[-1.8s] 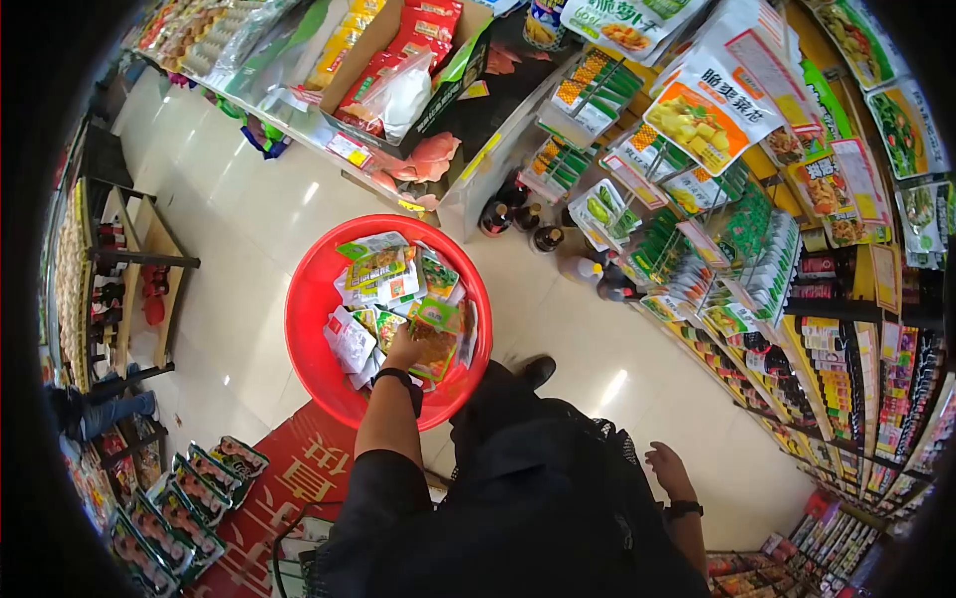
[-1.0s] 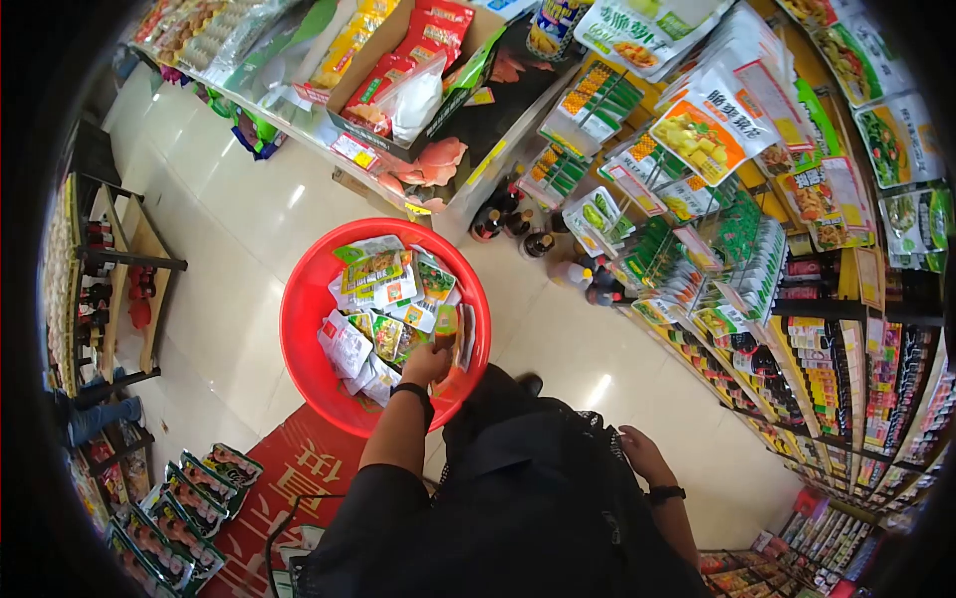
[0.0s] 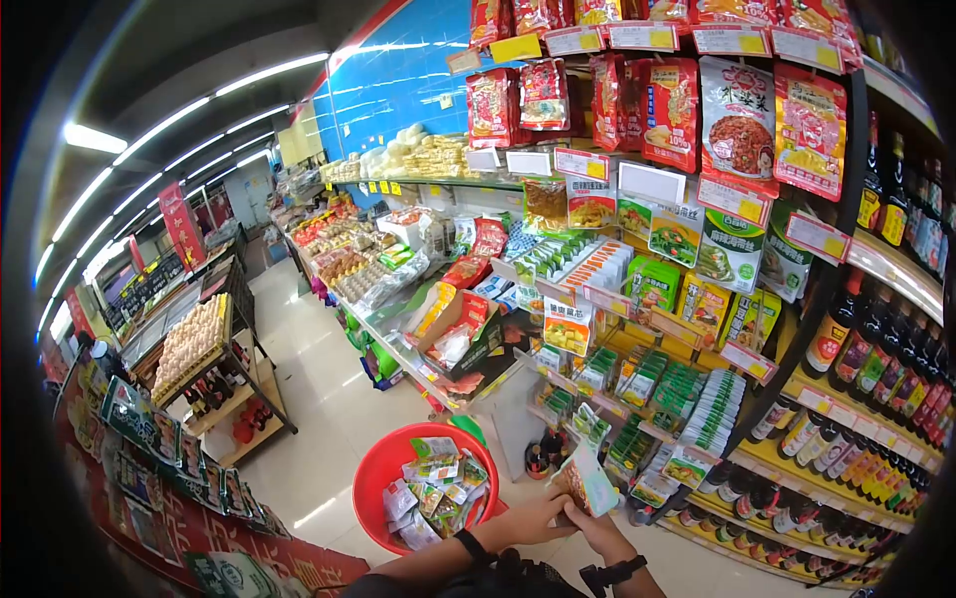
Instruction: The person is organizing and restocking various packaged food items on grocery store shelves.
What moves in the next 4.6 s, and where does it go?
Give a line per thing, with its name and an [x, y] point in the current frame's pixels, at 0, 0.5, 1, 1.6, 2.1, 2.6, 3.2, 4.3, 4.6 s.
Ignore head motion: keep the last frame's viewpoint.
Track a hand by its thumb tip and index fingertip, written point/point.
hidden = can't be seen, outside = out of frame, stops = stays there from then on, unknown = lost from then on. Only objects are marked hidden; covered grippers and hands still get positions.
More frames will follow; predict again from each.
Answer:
green-edged packet of brown pickled vegetables: [586, 481] [521, 507] [427, 532] [416, 531] [526, 517] [531, 491] [516, 348] [494, 217] [496, 244]
left hand: [573, 525]/[577, 501] [479, 521]/[478, 496] [401, 549]/[419, 537] [393, 550]/[405, 536] [496, 544]/[499, 534] [504, 515]/[503, 491] [492, 365]/[493, 346] [472, 213]/[474, 193] [477, 247]/[479, 221]
right hand: [571, 505]/[571, 488] [537, 510]/[534, 496] [445, 532]/[448, 516] [437, 528]/[435, 509] [556, 504]/[545, 488] [607, 504]/[588, 493] [639, 484]/[630, 475] [584, 448]/[585, 437] [582, 448]/[583, 433]

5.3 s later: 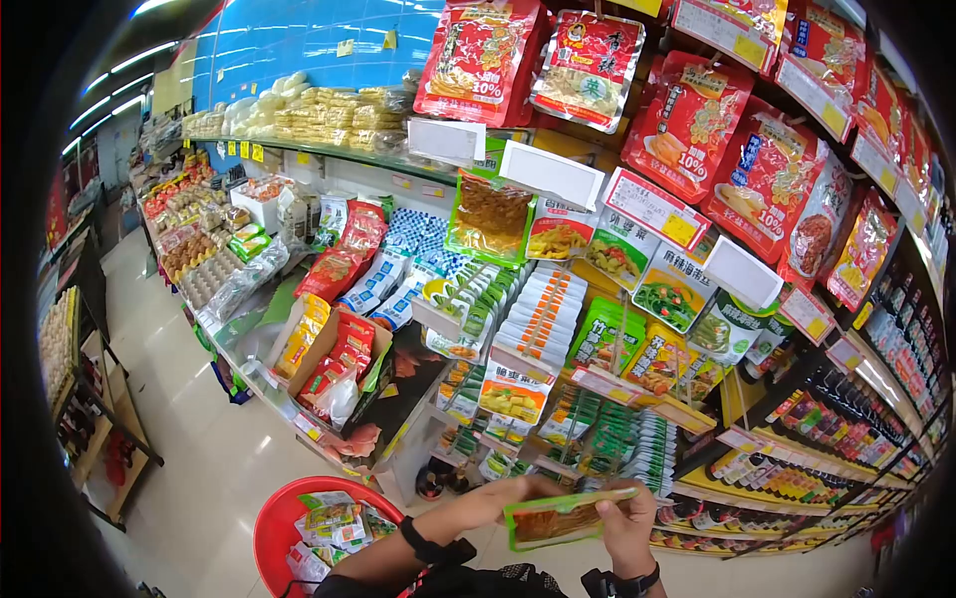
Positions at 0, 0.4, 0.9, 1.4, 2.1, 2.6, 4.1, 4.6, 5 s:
green-edged packet of brown pickled vegetables: [565, 519] [553, 473] [463, 262] [448, 241] [435, 244] [441, 240] [472, 221] [491, 218] [495, 211]
left hand: [532, 496]/[557, 483] [512, 469]/[513, 436] [423, 239]/[437, 187] [404, 203]/[405, 154] [392, 208]/[398, 150] [399, 209]/[416, 171] [431, 206]/[455, 170] [463, 208]/[486, 170] [474, 227]/[485, 195]
right hand: [599, 503]/[608, 495] [593, 483]/[598, 474] [587, 515]/[583, 503] [594, 520]/[588, 512] [584, 513]/[579, 505] unknown

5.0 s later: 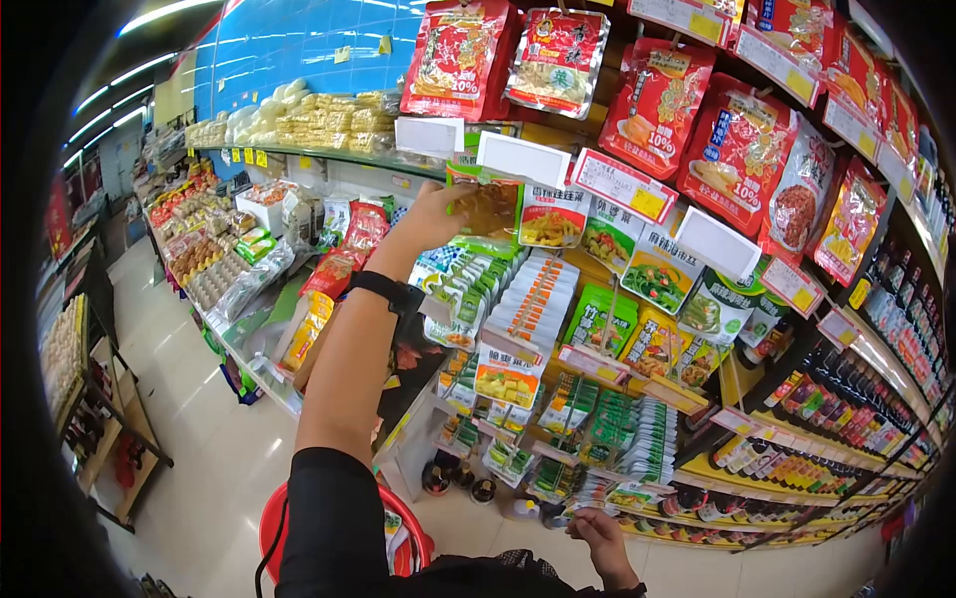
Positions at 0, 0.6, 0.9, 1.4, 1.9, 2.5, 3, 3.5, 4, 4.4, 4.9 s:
green-edged packet of brown pickled vegetables: hidden hidden hidden hidden hidden [367, 583] [368, 564] [368, 565] [367, 561] [344, 553] [326, 579]
left hand: [462, 217]/[471, 186] [420, 507]/[423, 498] [404, 569]/[404, 560] outside outside outside/[373, 591] [372, 587]/[376, 576] [376, 587]/[375, 573] [372, 577]/[371, 577] [344, 568]/[342, 566] [310, 568]/[306, 567]
right hand: [582, 524]/[577, 516] outside outside outside/[604, 597] outside outside outside outside outside stops

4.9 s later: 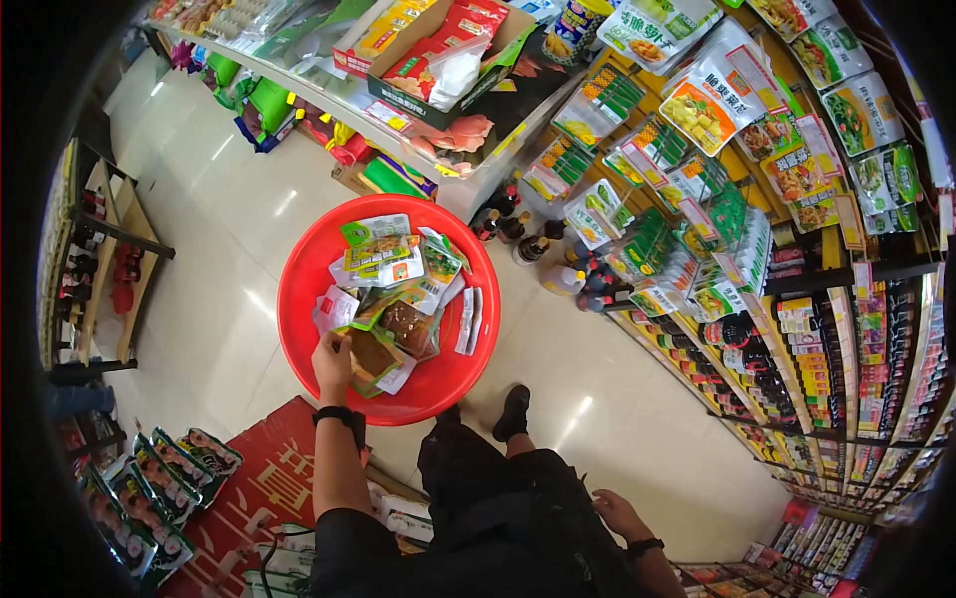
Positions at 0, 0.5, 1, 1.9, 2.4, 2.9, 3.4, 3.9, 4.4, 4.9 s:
green-edged packet of brown pickled vegetables: [367, 354] [401, 378] [417, 386] [656, 500] [684, 498] [692, 508] [675, 530] [697, 550] [689, 535] [683, 542]
left hand: [347, 341]/[341, 340] [380, 362]/[381, 331] [391, 384]/[392, 362] [618, 539]/[623, 505] [638, 539]/[637, 524] [645, 547]/[641, 532] [626, 576]/[614, 568] outside/[652, 583] [644, 595]/[641, 579] [644, 589]/outside
right hand: [595, 504]/[595, 495] [579, 500]/[578, 491] [591, 507]/[590, 498] [664, 516]/[650, 485] [689, 507]/[685, 479] [702, 518]/[697, 488] [706, 514]/[697, 485] [727, 529]/[717, 503] [707, 518]/[706, 490] [715, 514]/[698, 495]

